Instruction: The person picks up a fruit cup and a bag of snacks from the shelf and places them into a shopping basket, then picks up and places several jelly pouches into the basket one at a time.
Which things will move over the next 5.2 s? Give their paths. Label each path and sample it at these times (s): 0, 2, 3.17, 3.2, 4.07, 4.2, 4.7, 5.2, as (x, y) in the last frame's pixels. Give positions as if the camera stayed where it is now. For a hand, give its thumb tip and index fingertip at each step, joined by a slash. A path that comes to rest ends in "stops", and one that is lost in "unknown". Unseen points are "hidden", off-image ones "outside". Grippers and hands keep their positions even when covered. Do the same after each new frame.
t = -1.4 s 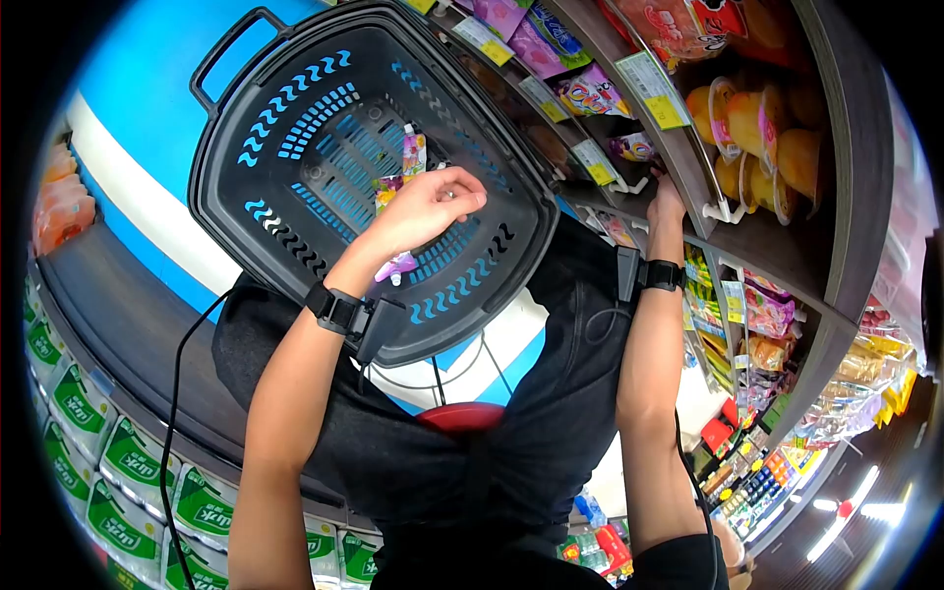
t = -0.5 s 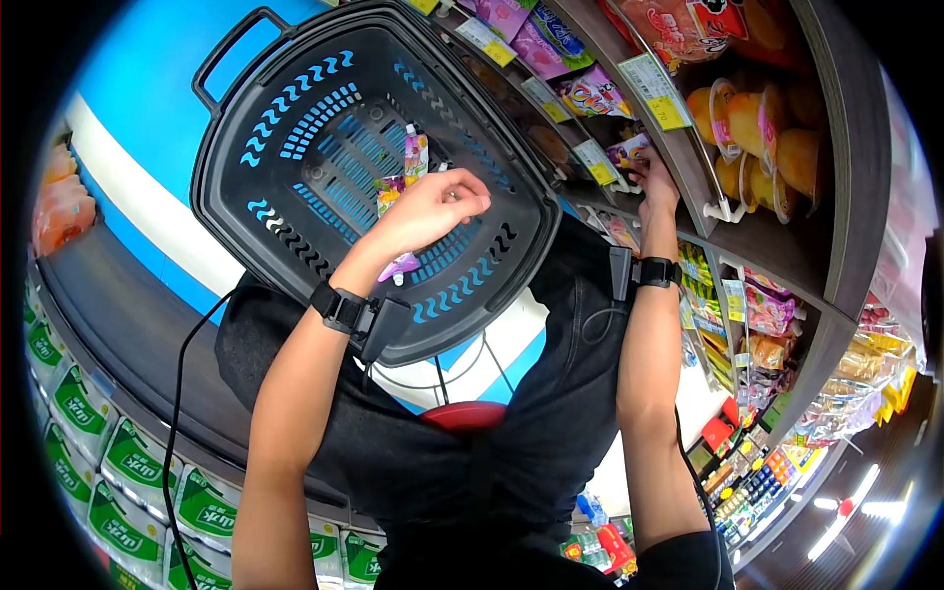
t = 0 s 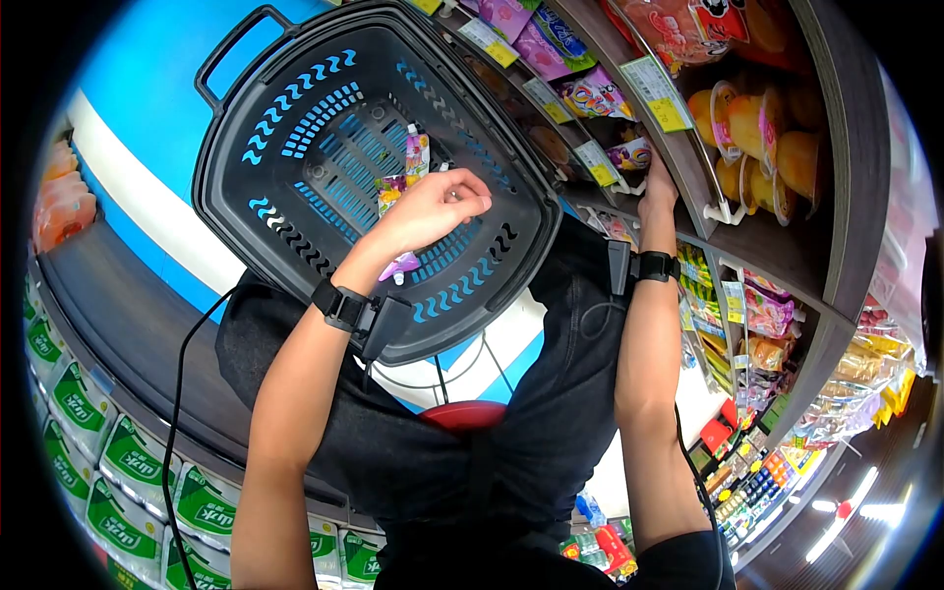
left hand: (485, 205)/(484, 201) (481, 205)/(479, 201) (482, 205)/(478, 202) (482, 206)/(478, 202) (416, 128)/(431, 165) (406, 128)/(417, 160) (302, 122)/(315, 131) (285, 125)/(300, 135)
right hand: (647, 139)/(660, 139) (650, 149)/(647, 146) (646, 152)/(636, 151) (646, 152)/(635, 151) (462, 178)/(472, 195) (412, 215)/(421, 215) (408, 193)/(431, 180) (417, 169)/(423, 173)

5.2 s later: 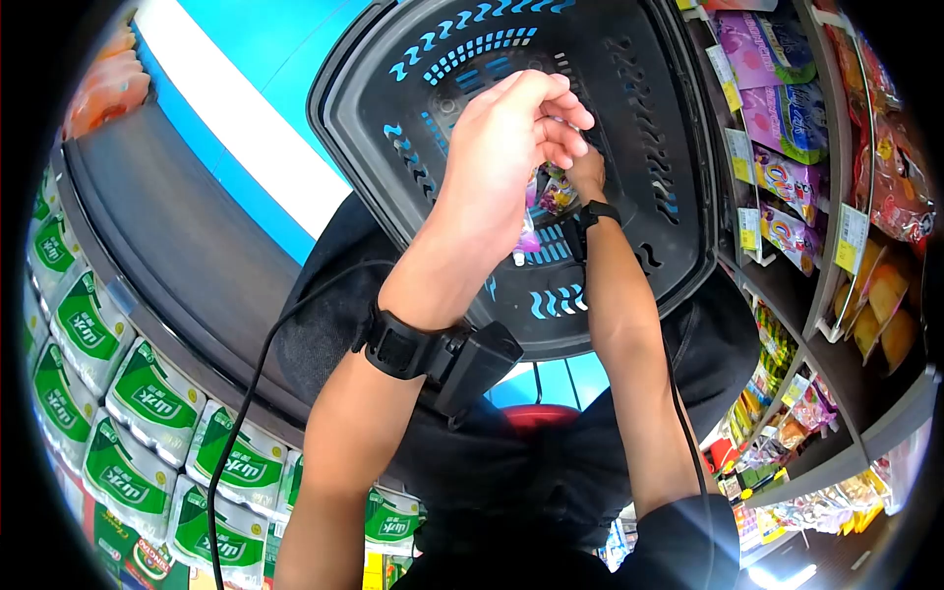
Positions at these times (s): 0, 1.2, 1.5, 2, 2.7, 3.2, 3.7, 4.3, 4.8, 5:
purple jelly pouches with white caps: (791, 236) (791, 236) (791, 236) (791, 236) (791, 236) (791, 236) (791, 236) (786, 238) (791, 260) (789, 253)
purple Cici jelly pouch: hidden (566, 77) (553, 81) (560, 82) (576, 239) (593, 216) (598, 194) (592, 198) (600, 209) (600, 208)
purple Cici jelly pouch: (556, 192) (558, 182) (558, 188) (551, 206) (598, 281) (638, 268) (649, 248) (645, 248) (647, 262) (646, 261)
left hand: (557, 77)/(570, 103) (561, 76)/(553, 75) (548, 66)/(542, 68) (557, 80)/(551, 83) (643, 247)/(636, 230) (657, 259)/(652, 239) (657, 246)/(653, 226) (652, 243)/(653, 227) (656, 258)/(658, 238) (655, 259)/(656, 239)
right hand: (564, 145)/(567, 150) (562, 173)/(571, 154) (563, 179)/(567, 147) (556, 210)/(555, 204) (647, 267)/(665, 255) (678, 267)/(692, 247) (791, 247)/(791, 246) (792, 249)/(801, 248) (782, 280)/(792, 272) (786, 271)/(791, 265)

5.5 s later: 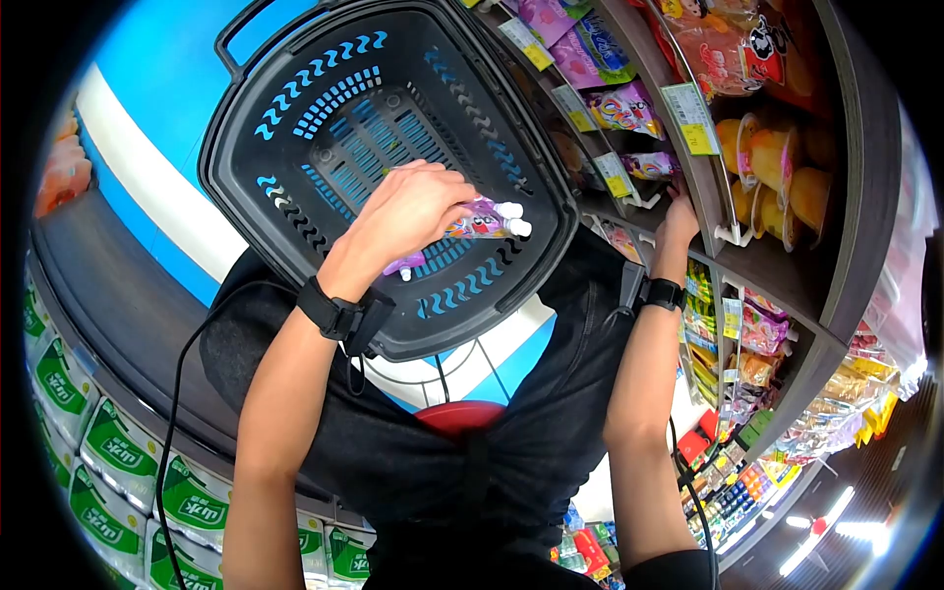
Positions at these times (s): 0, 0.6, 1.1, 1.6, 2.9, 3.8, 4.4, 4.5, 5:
purple Cici jelly pouch: (475, 212) (471, 212) (462, 213) (467, 216) hidden (510, 219) (586, 186) (599, 180) (649, 169)
purple Cici jelly pouch: (478, 227) (475, 227) (467, 227) (471, 230) (469, 227) (532, 227) (608, 201) (623, 198) (656, 185)
left hand: (470, 214)/(463, 200) (467, 214)/(462, 200) (453, 213)/(452, 203) (462, 216)/(456, 204) (455, 217)/(454, 208) (521, 202)/(512, 192) (500, 197)/(483, 193) (497, 195)/(483, 196) (489, 210)/(480, 206)
right hand: (681, 179)/(684, 171) (680, 186)/(679, 185) (703, 185)/(692, 177) (684, 181)/(677, 174) (644, 150)/(656, 154) (514, 244)/(521, 204) (614, 197)/(603, 189) (634, 193)/(622, 185) (684, 186)/(679, 175)

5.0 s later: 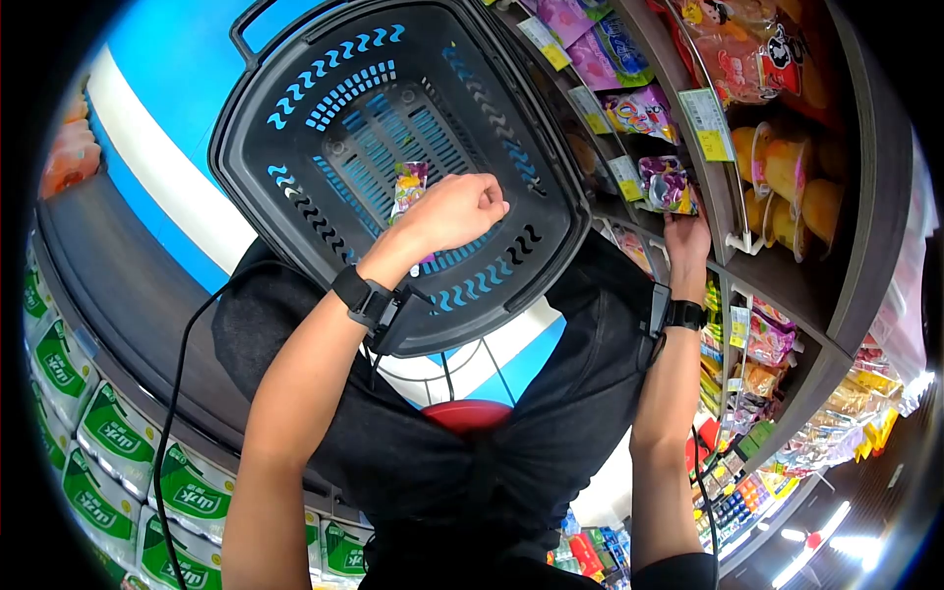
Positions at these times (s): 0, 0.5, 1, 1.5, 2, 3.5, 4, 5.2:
purple Cici jelly pouch: (410, 184) (410, 184) (410, 184) (410, 184) (410, 184) (410, 184) (410, 184) (448, 157)
left hand: (502, 207)/(493, 204) (501, 214)/(493, 211) (499, 218)/(491, 214) (498, 218)/(491, 214) (531, 213)/(529, 205) (603, 245)/(605, 229) (346, 142)/(342, 151) (356, 178)/(349, 168)
right hand: (696, 192)/(691, 181) (685, 184)/(692, 175) (681, 175)/(689, 167) (670, 171)/(669, 183) (666, 174)/(672, 180) (662, 203)/(658, 202) (482, 206)/(491, 229) (398, 114)/(401, 154)

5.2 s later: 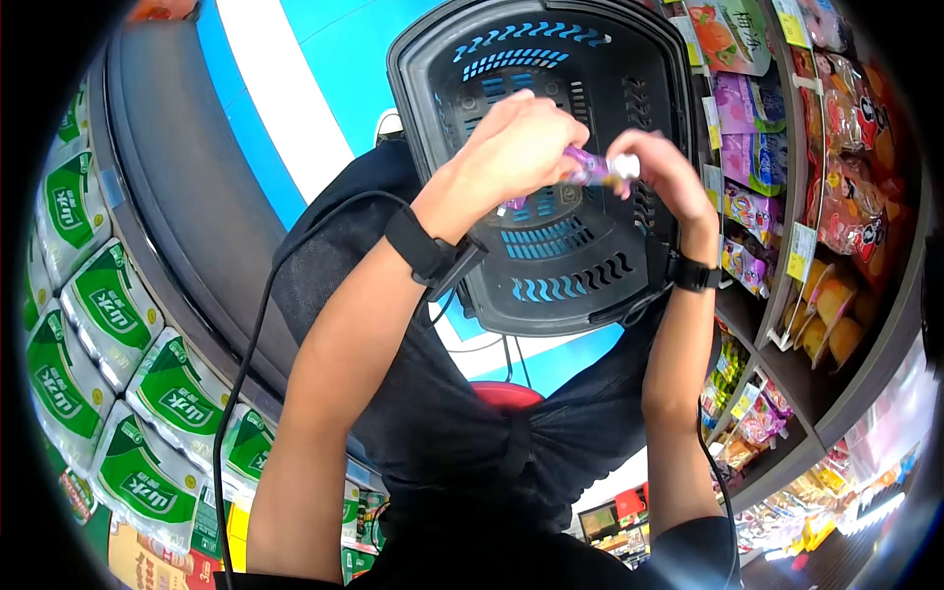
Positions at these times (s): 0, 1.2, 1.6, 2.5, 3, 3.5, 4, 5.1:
purple Cici jelly pouch: (583, 167) (585, 113) (555, 248) (568, 199) (570, 195) (586, 185) (586, 181) (597, 182)
purple Cici jelly pouch: (512, 201) (556, 230) (615, 302) (662, 228) (660, 232) (683, 238) (682, 240) (692, 224)
left hand: (567, 164)/(562, 150) (626, 126)/(609, 106) (631, 258)/(640, 235) (647, 187)/(649, 186) (654, 185)/(657, 188) (673, 199)/(672, 189) (675, 198)/(675, 181) (680, 226)/(669, 191)
right hand: (636, 138)/(611, 166) (585, 241)/(589, 236) (640, 283)/(646, 266) (683, 205)/(683, 201) (674, 204)/(683, 196) (698, 206)/(684, 191) (694, 206)/(684, 192) (703, 204)/(687, 192)

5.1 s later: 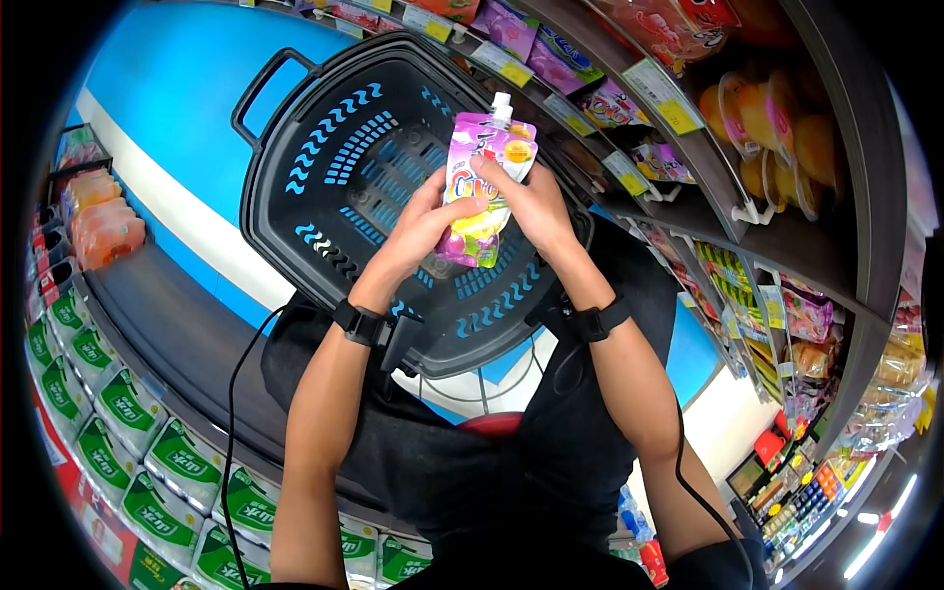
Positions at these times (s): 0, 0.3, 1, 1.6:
purple Cici jelly pouch: (478, 192) (478, 192) (477, 183) (504, 224)
purple Cici jelly pouch: (485, 189) (486, 190) (482, 179) (512, 221)
left hand: (483, 199)/(476, 169) (483, 200)/(480, 169) (479, 200)/(472, 169) (500, 234)/(497, 212)
right hand: (479, 162)/(479, 159) (478, 170)/(479, 162) (473, 166)/(472, 162) (509, 214)/(504, 207)

